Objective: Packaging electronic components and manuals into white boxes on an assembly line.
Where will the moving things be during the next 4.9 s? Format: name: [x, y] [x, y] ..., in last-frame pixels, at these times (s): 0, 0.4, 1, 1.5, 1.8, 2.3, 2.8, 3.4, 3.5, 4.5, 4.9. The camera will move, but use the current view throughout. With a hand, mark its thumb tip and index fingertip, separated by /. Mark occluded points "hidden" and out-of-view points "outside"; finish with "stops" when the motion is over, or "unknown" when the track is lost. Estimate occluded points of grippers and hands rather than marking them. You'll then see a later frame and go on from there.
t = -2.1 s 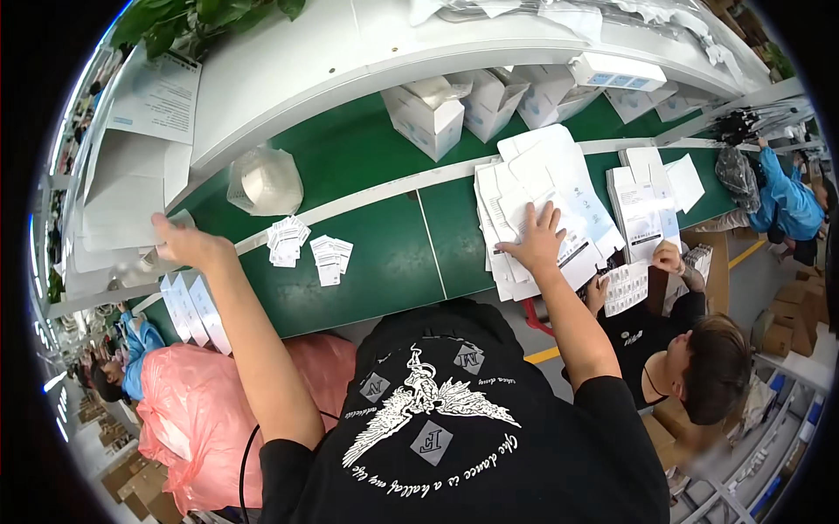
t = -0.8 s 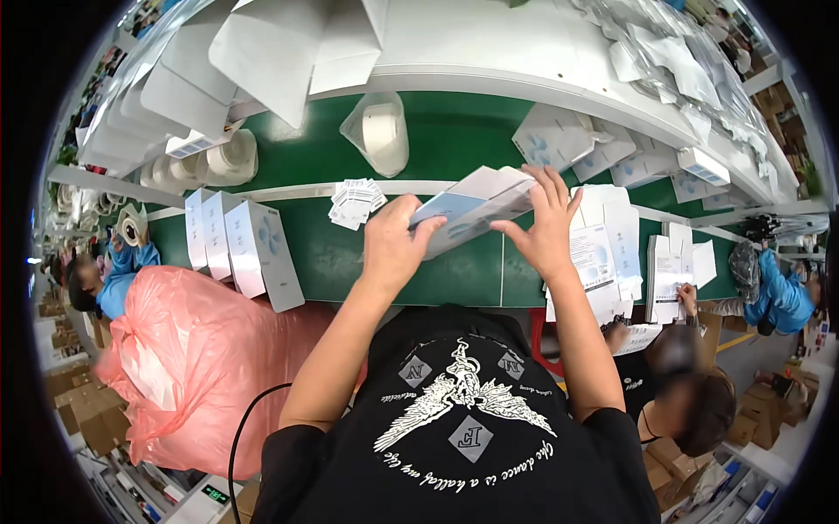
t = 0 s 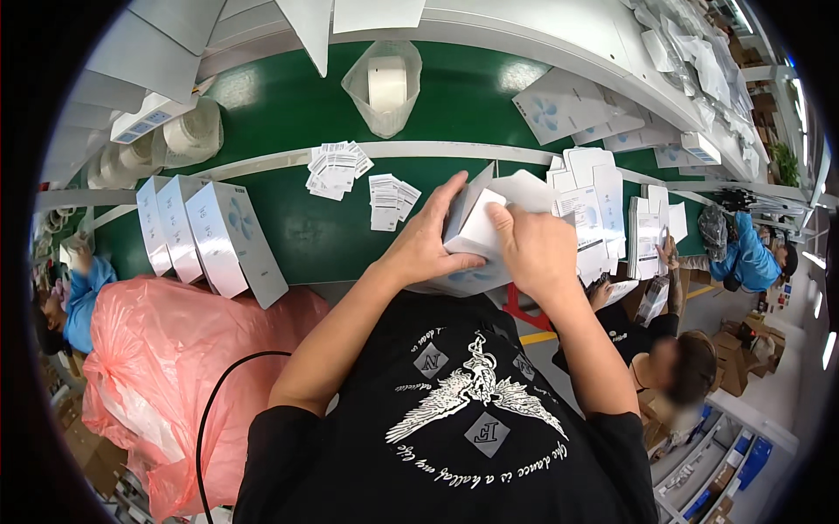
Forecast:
white desk fan box: [488, 229] [488, 231] [516, 252] [531, 71] outside outside [607, 60] stops
white desk fan box: [586, 216] [586, 216] [586, 216] [586, 216] [586, 216] [588, 204] [590, 212] [602, 231] [594, 233] [501, 251] [484, 256]
left hand: [477, 269]/[465, 183] [477, 265]/[469, 215] [530, 275]/[497, 204] [672, 21]/outside unknown
right hand: [497, 215]/[518, 230] [576, 225]/[579, 207] [537, 232]/[545, 231] [584, 233]/[605, 221] [570, 249]/[597, 224] [569, 266]/[576, 245] [570, 266]/[577, 246] [672, 229]/[681, 210] [660, 228]/[672, 206] [485, 244]/[490, 248] [532, 247]/[529, 231]

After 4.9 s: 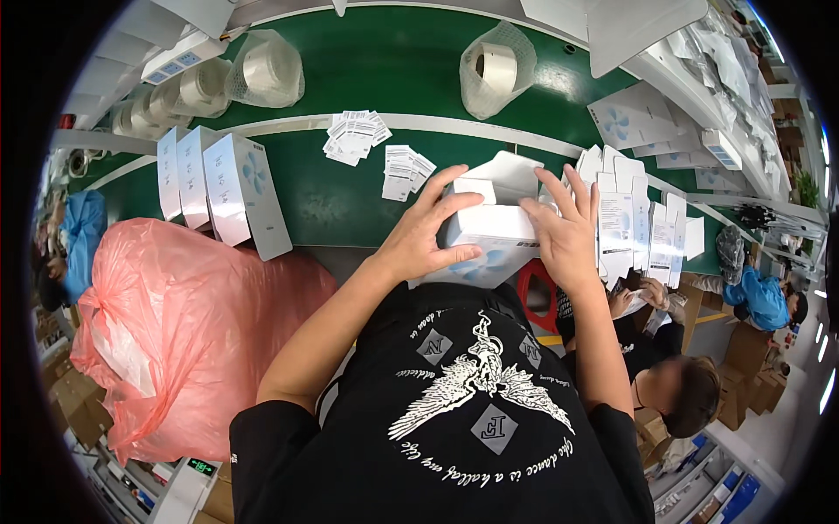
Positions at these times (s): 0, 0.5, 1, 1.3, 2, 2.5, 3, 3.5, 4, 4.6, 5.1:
white desk fan box: [488, 223] [501, 230] [499, 224] [511, 243] [528, 233] [664, 7] outside stops
white desk fan box: hidden hidden hidden hidden [659, 212] [659, 212] [659, 212] [685, 212] [669, 221] [648, 218] [502, 188]
left hand: [476, 254]/[477, 199] [478, 257]/[486, 205] [494, 244]/[485, 203] [505, 264]/[501, 221] [514, 224]/[495, 167] [681, 444]/[709, 457] [635, 274]/[676, 254] [477, 251]/[478, 233] [505, 240]/[510, 225] [541, 209]/[534, 202] [453, 216]/[446, 203]
right hand: [537, 215]/[536, 198] [545, 237]/[548, 213] [552, 218]/[547, 194] [544, 226]/[545, 218] [561, 272]/[578, 207] unknown

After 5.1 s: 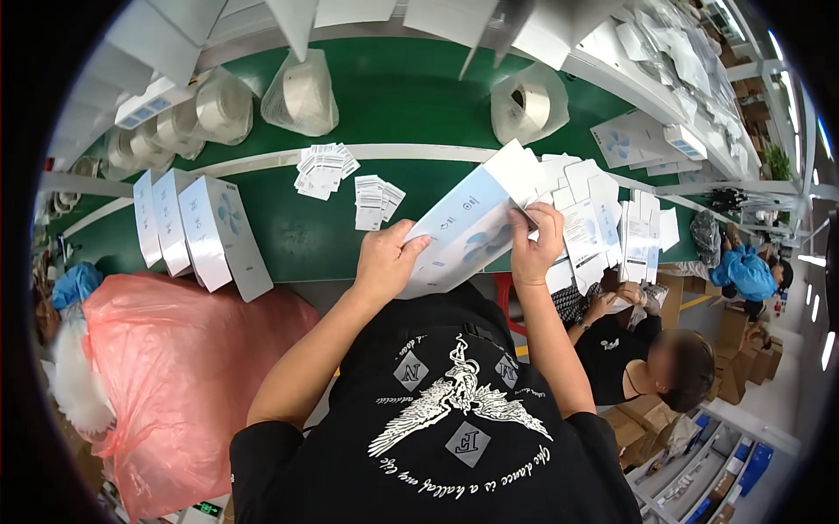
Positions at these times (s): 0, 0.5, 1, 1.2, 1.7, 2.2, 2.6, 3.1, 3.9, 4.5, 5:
white desk fan box: [469, 223] [295, 334] [410, 250] [453, 234] [475, 199] [477, 229] [476, 228] [476, 228] [476, 228] [448, 244] [463, 249]
bubble-wrapped white fan: [528, 107] [528, 107] [528, 107] [528, 107] [528, 107] [528, 107] [551, 110] [553, 119] [616, 230] [598, 251] [449, 208]
small printed manual card: hidden hidden hidden hidden hidden hidden [367, 217] [344, 219] [508, 247] hidden hidden
left hand: [427, 243]/[420, 232] [453, 290]/[429, 199] [442, 278]/[425, 237] [458, 269]/[443, 223] [452, 184]/[418, 161] [377, 218]/[361, 194] [358, 215]/[350, 204] [333, 233]/[329, 231] [480, 246]/[497, 241] [478, 191]/[481, 190] [430, 204]/[423, 210]
right hand: [510, 214]/[530, 209] [470, 247]/[487, 254] [521, 203]/[509, 193] [501, 218]/[490, 205] [510, 186]/[501, 172] [498, 208]/[487, 222] [576, 123]/[593, 116] [557, 113]/[571, 88] [624, 245]/[651, 243] [599, 289]/[629, 284] [496, 262]/[476, 221]

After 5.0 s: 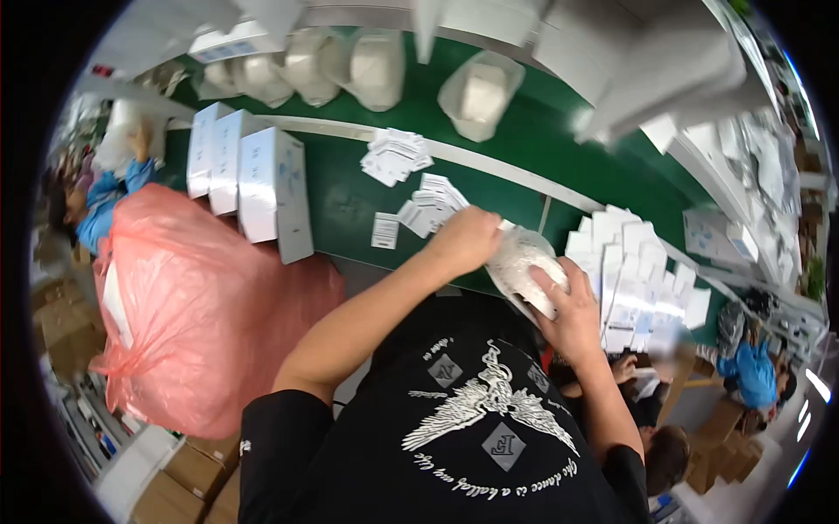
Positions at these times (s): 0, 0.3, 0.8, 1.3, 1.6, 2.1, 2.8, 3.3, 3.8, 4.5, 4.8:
white desk fan box: [669, 85] [669, 85] [669, 85] [669, 85] [669, 85] [669, 85] [669, 85] [748, 356] [512, 282] [553, 260] [553, 260]
white desk fan box: [514, 286] [523, 280] [589, 113] [597, 137] stops
bubble-wrapped white fan: [527, 266] [495, 259] hidden hidden hidden hidden hidden hidden hidden hidden hidden
bubble-wrapped white fan: [480, 94] [480, 94] [480, 94] [480, 94] [480, 94] [480, 94] [480, 94] [480, 94] [480, 94] [542, 134] [557, 136]
small printed manual card: [384, 231] [384, 231] [384, 231] [384, 231] [384, 231] [384, 231] [384, 231] [384, 231] [384, 231] [481, 218] [526, 254]
left hand: [495, 231]/[486, 234] [494, 240]/[488, 255] [390, 322]/[386, 323] [388, 360]/[382, 359] [369, 311]/[365, 308] [382, 316]/[380, 314] [384, 196]/[385, 190] [398, 266]/[402, 248] [366, 264]/[377, 248] [453, 233]/[470, 220] [509, 239]/[497, 220]
right hand: [539, 306]/[536, 266] [536, 269]/[530, 239] [601, 111]/[603, 96] [486, 325]/[483, 317] [460, 355]/[457, 348] [468, 359]/[474, 356] [662, 201]/[690, 205] [677, 294]/[689, 285] [534, 263]/[535, 249] [538, 110]/[575, 91] [547, 114]/[572, 104]

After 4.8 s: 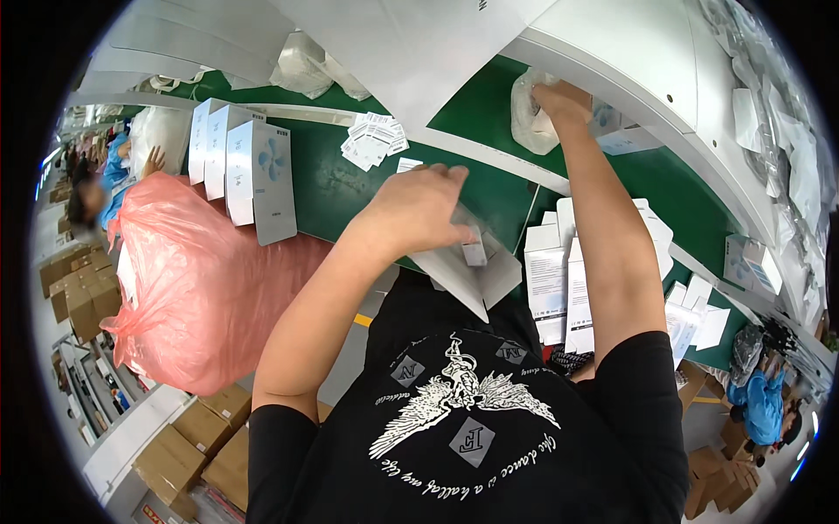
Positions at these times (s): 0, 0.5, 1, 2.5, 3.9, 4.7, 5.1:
white desk fan box: [413, 46] [413, 46] [413, 46] [347, 210] [478, 279] [457, 278] [457, 289]
white desk fan box: [472, 269] [422, 277] [466, 263] [570, 117] stops
bubble-wrapped white fan: [536, 111] [449, 252] [451, 231] hidden hidden hidden hidden
bubble-wrapped white fan: [367, 60] [367, 60] [367, 60] [367, 60] [575, 275] [517, 241] [440, 260]
left hand: [451, 230]/[443, 209] [445, 220]/[447, 207] [445, 212]/[444, 204] [319, 285]/[329, 271] [369, 196]/[354, 176] [426, 258]/[420, 250] [418, 244]/[413, 240]
right hand: [528, 88]/[562, 75] [502, 301]/[519, 243] [483, 263]/[458, 219] [484, 85]/[504, 68] [604, 299]/[639, 288] [560, 313]/[591, 267] [475, 285]/[442, 253]

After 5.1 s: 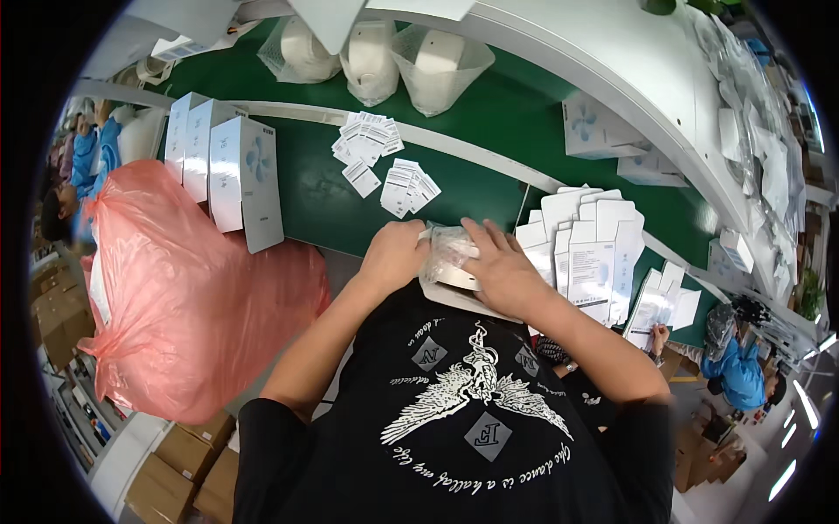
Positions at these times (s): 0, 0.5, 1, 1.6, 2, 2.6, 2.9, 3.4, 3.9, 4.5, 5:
white desk fan box: [465, 286] [549, 102] [558, 105] [558, 105] [558, 105] [558, 105] [558, 105] [558, 105] [558, 105] hidden hidden
white desk fan box: [245, 181] [250, 175] [257, 206] [459, 274] [459, 274] [459, 274] [459, 274] [456, 277] [436, 290] [551, 123] [548, 102]
white desk fan box: [201, 149] [201, 149] [201, 149] [201, 149] [201, 149] [201, 149] [201, 149] [201, 149] [201, 149] [201, 149] [213, 136]
bubble-wrapped white fan: [439, 68] [439, 68] [439, 68] [474, 86] [534, 158] [578, 260] [590, 235] [536, 242] [445, 279] hidden hidden
small printed manual card: [361, 178] [361, 178] [361, 178] [370, 177] [375, 177] [350, 164] [341, 155] [463, 270] hidden hidden hidden
left hand: [427, 242]/[419, 239] [274, 228]/[271, 236] [240, 249]/[240, 258] [387, 180]/[384, 182] [370, 178]/[357, 162] [345, 170]/[334, 152] [339, 167]/[332, 154] [423, 259]/[415, 241] [418, 237]/[413, 235] [269, 191]/[253, 198] [234, 194]/[233, 202]
right hand: [486, 281]/[456, 251] [580, 86]/[588, 71] [476, 75]/[501, 55] [490, 80]/[531, 68] [581, 206]/[631, 171] [598, 304]/[644, 292] [613, 286]/[665, 270] [561, 331]/[627, 280] [465, 317]/[454, 264] [579, 128]/[584, 101] [568, 122]/[581, 106]

